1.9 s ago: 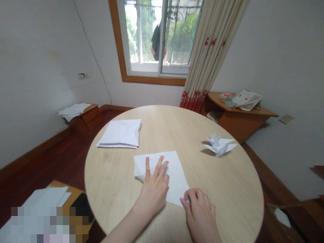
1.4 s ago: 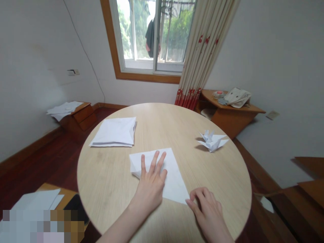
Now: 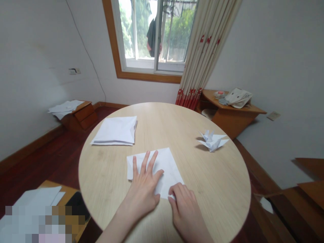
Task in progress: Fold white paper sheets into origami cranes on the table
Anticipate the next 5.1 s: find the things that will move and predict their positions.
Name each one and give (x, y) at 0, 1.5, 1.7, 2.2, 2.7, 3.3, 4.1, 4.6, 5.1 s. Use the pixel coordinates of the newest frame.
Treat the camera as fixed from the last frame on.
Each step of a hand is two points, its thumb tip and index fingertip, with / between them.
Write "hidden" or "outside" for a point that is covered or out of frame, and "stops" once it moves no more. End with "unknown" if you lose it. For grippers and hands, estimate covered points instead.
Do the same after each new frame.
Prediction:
white origami paper sheet: (154, 173) (154, 170) (153, 172) (153, 174) (159, 174) (165, 179) (166, 176) (166, 175) (165, 171)
left hand: (159, 191)/(163, 174) (165, 182)/(160, 185) (163, 184)/(159, 190) (157, 196)/(158, 192) (153, 193)/(157, 192) (141, 183)/(150, 185) (161, 221)/(157, 195) (158, 206)/(156, 203) (152, 196)/(153, 199)
right hand: (174, 196)/(169, 200) (179, 189)/(170, 182) (178, 190)/(170, 183) (176, 194)/(169, 182) (177, 200)/(169, 188) (174, 210)/(164, 201) (176, 214)/(165, 197) (182, 205)/(167, 196) (180, 190)/(174, 198)

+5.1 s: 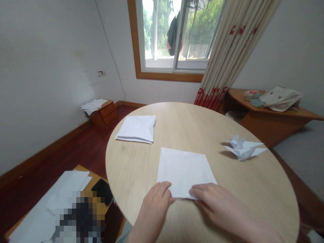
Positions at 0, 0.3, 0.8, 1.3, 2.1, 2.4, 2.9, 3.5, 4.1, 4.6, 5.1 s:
left hand: (171, 196)/(171, 199) (170, 196)/(171, 197) (170, 196)/(169, 197) (171, 192)/(171, 192) (173, 191)/(170, 191) (172, 192)/(170, 194) (172, 190)/(169, 192) (172, 189)/(170, 191) (174, 189)/(171, 188) (165, 193)/(162, 183) (154, 197)/(153, 183)
right hand: (202, 197)/(195, 203) (199, 187)/(195, 195) (191, 181)/(187, 186) (184, 181)/(184, 182) (182, 184)/(181, 178) (181, 183)/(182, 178) (178, 178)/(179, 177) (187, 190)/(186, 171) (189, 193)/(183, 171) (190, 194)/(181, 168) (190, 194)/(181, 168)

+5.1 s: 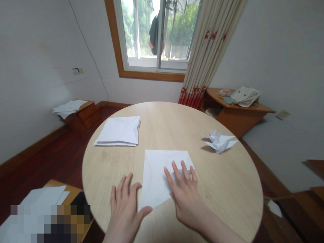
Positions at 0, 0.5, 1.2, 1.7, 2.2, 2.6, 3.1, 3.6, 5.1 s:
white origami paper sheet: (165, 175) (165, 174) (165, 174) (163, 170) (163, 168) (164, 170) (166, 167) (167, 158) (166, 153)
left hand: (140, 203)/(139, 188) (137, 203)/(137, 181) (156, 200)/(159, 175) (157, 193)/(159, 172) unknown
right hand: (176, 193)/(165, 169) (176, 193)/(165, 169) (173, 187)/(164, 166) (173, 177)/(168, 174) (180, 181)/(174, 183) (189, 195)/(173, 191) (183, 192)/(171, 185) (184, 175)/(172, 171) (178, 168)/(176, 172)

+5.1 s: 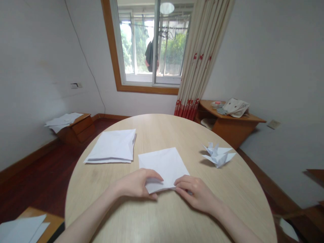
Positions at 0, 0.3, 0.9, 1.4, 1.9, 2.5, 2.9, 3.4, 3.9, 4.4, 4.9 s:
left hand: (157, 203)/(164, 183) (163, 186)/(162, 188) (164, 176)/(161, 176) (156, 164)/(154, 171) (155, 162)/(151, 171) (161, 171)/(162, 161) (169, 184)/(170, 181) (170, 185)/(171, 182) (172, 182)/(171, 180) (170, 182)/(170, 178) (166, 179)/(169, 168)
right hand: (177, 188)/(175, 193) (178, 186)/(177, 190) (178, 183)/(179, 186) (177, 180)/(180, 186) (177, 179)/(181, 185) (178, 180)/(181, 184) (178, 180)/(180, 184) (178, 178)/(179, 184) (178, 178)/(179, 184) (178, 179)/(179, 183) (177, 181)/(178, 185)

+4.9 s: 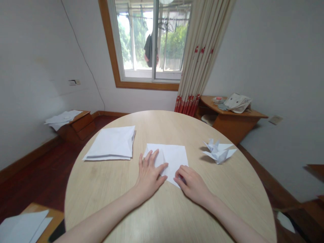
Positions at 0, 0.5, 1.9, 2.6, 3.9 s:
white origami paper sheet: (167, 163) (174, 166) stops
left hand: (166, 176)/(168, 165) (162, 171)/(161, 150) (162, 171)/(156, 149) (162, 171)/(156, 149) (165, 175)/(164, 170)
right hand: (176, 177)/(177, 181) (169, 176)/(172, 179) (173, 191)/(179, 186) (182, 206)/(183, 188) (171, 177)/(166, 170)

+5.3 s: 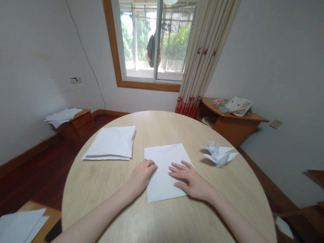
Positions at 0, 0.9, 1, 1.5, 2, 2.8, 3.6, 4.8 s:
white origami paper sheet: (168, 170) (170, 164) (170, 164) (170, 162) (172, 162) (172, 160) (168, 163) (163, 170)
left hand: (151, 170)/(158, 170) (166, 194)/(166, 171) (165, 191)/(165, 171) (161, 177)/(162, 177) (153, 172)/(159, 171) (160, 173)/(159, 174) (161, 181)/(164, 175) (164, 189)/(166, 183)
right hand: (174, 184)/(167, 174) (172, 202)/(167, 167) unknown

